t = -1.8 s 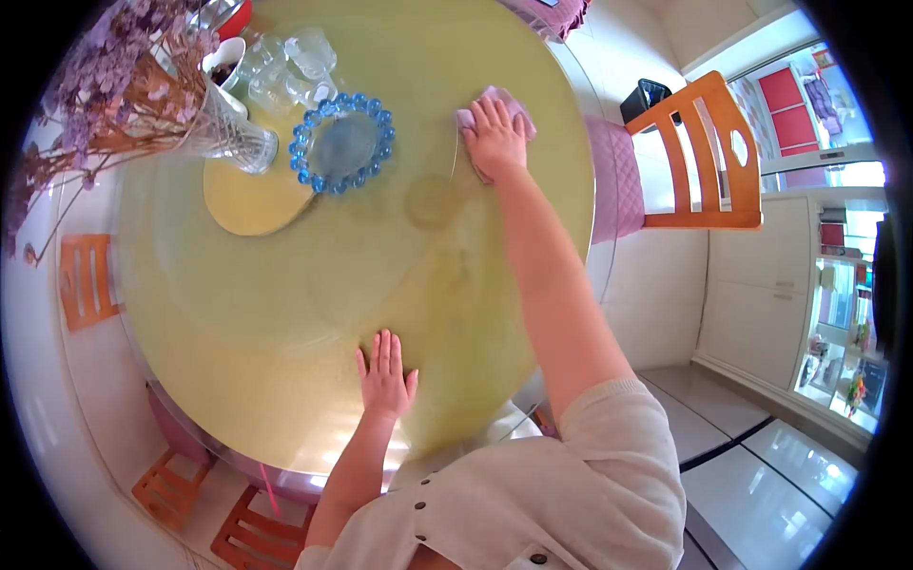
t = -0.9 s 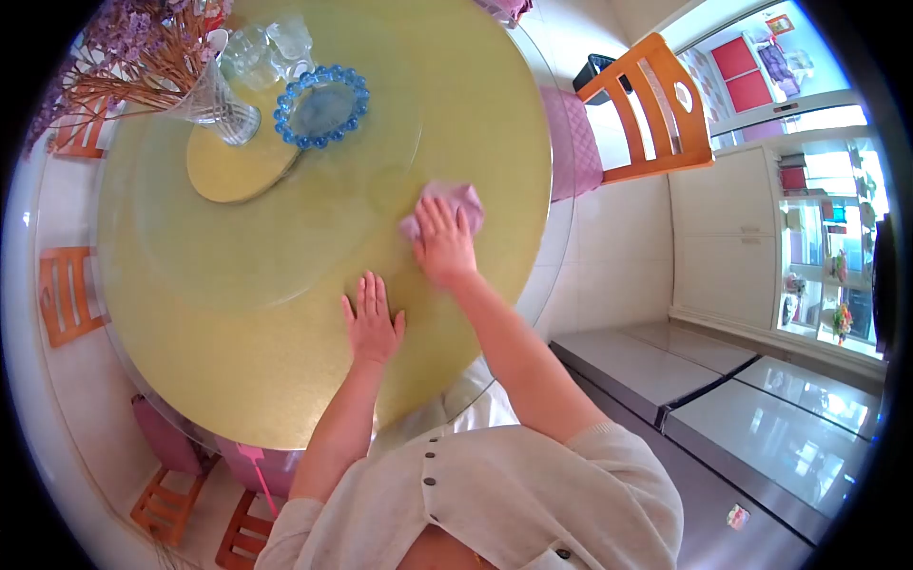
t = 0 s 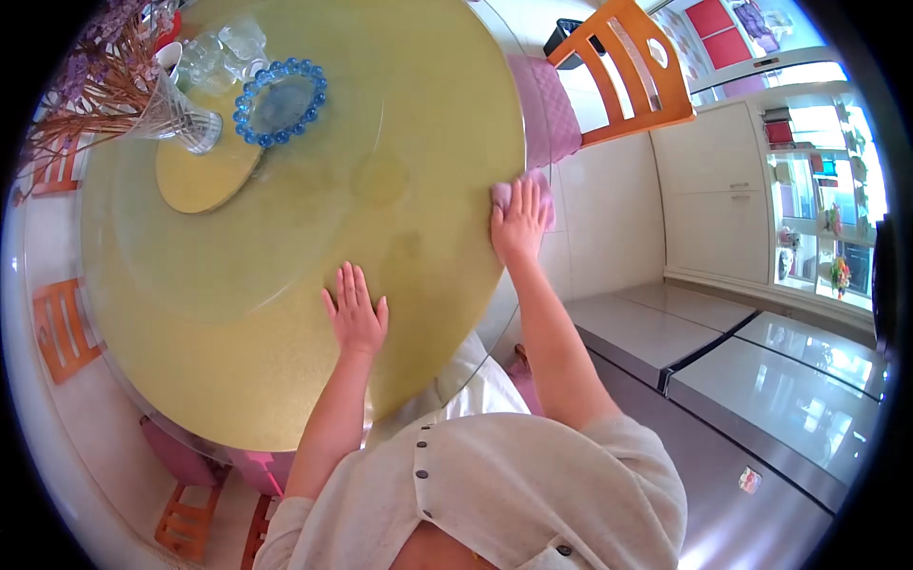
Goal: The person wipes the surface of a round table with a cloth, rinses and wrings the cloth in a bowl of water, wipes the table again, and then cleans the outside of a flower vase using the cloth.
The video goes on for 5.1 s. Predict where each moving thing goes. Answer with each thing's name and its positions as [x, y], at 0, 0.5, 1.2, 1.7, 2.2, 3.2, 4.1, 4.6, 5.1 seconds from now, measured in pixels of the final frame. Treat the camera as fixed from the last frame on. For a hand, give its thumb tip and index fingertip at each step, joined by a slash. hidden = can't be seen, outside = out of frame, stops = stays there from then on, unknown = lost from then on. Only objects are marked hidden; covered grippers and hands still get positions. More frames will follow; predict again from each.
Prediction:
pink cleaning cloth: [524, 201] [432, 220] [440, 205] [402, 225] [373, 206] [171, 177] [308, 187] [265, 209] [349, 217]
right hand: [494, 211]/[514, 184] [415, 254]/[416, 216] [422, 233]/[416, 202] [405, 256]/[387, 225] [366, 212]/[364, 191] [161, 193]/[156, 165] [284, 206]/[283, 169] [259, 230]/[246, 199] [344, 240]/[336, 213]

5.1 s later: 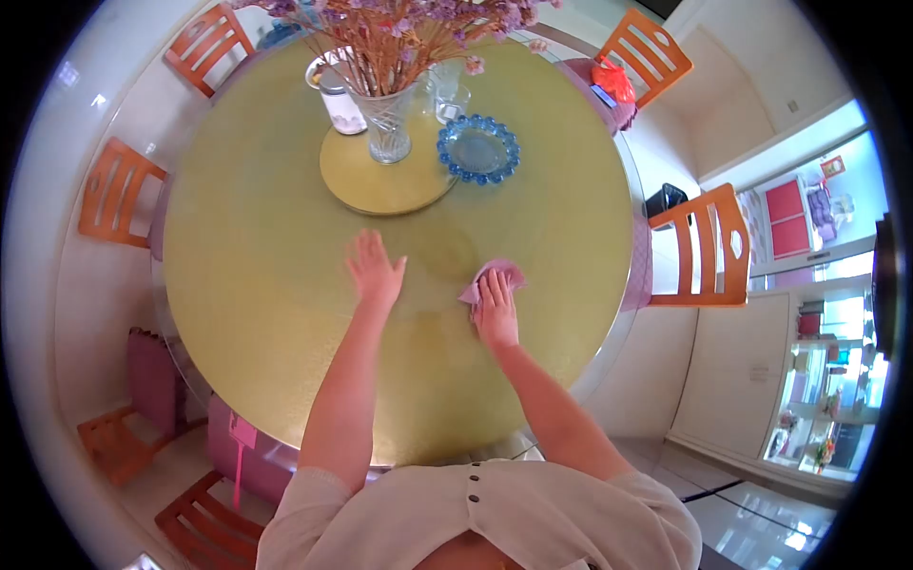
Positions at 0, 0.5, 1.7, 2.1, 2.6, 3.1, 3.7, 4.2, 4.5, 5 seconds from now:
pink cleaning cloth: [492, 284] [444, 221] [409, 165] [449, 191] [647, 247] [710, 185] [731, 242] [791, 216] [774, 257] [722, 228]
glass vase of dried purple flowers: [385, 120] [385, 120] [386, 138] [401, 168] [568, 202] [673, 186] [663, 160] [675, 197] [655, 198] [671, 225]
left hand: [399, 259]/[368, 233] [390, 207]/[361, 178] [399, 157]/[384, 127] [447, 227]/[362, 134] [636, 286]/[512, 145] [711, 254]/[625, 115] [711, 231]/[620, 105] [728, 255]/[621, 121] [700, 260]/[617, 139] [710, 295]/[623, 138]
right hand: [479, 300]/[484, 275] [462, 205]/[446, 204] [426, 130]/[412, 129] [478, 128]/[449, 111] [671, 256]/[651, 161] [760, 96]/[683, 60] [716, 266]/[758, 189] [719, 300]/[792, 253] [728, 301]/[798, 224] [779, 156]/[724, 104]

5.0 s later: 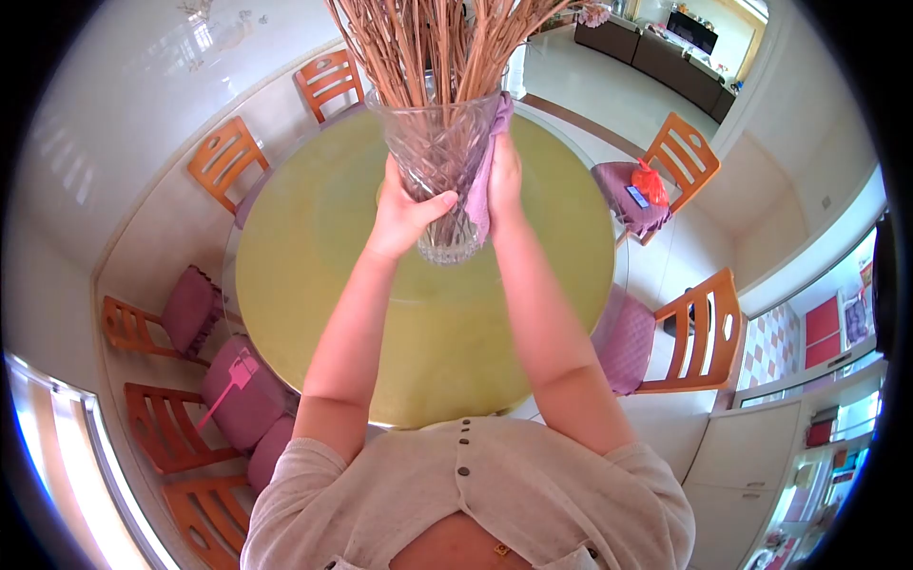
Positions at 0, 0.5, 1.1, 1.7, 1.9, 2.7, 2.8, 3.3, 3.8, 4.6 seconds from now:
pink cleaning cloth: [485, 174] [472, 207] [458, 212] [443, 220] [454, 216] [443, 116] [448, 119] [460, 161] [464, 197] [465, 268]
glass vase of dried purple flowers: [439, 168] [435, 168] [425, 149] [411, 132] [410, 127] [427, 164] [428, 167] [425, 151] [418, 147] [435, 167]
left hand: [456, 194]/[414, 138] [456, 192]/[417, 141] [444, 177]/[408, 134] [420, 156]/[397, 115] [423, 160]/[403, 118] [443, 188]/[422, 133] [443, 194]/[421, 135] [441, 192]/[425, 139] [428, 182]/[409, 127] [425, 187]/[422, 135]
right hand: [503, 124]/[472, 115] [491, 161]/[460, 148] [428, 236]/[454, 201] [426, 251]/[424, 219] [436, 235]/[453, 187] [428, 154]/[428, 94] [431, 158]/[427, 102] [437, 181]/[458, 120] [455, 181]/[470, 131] [470, 215]/[440, 209]

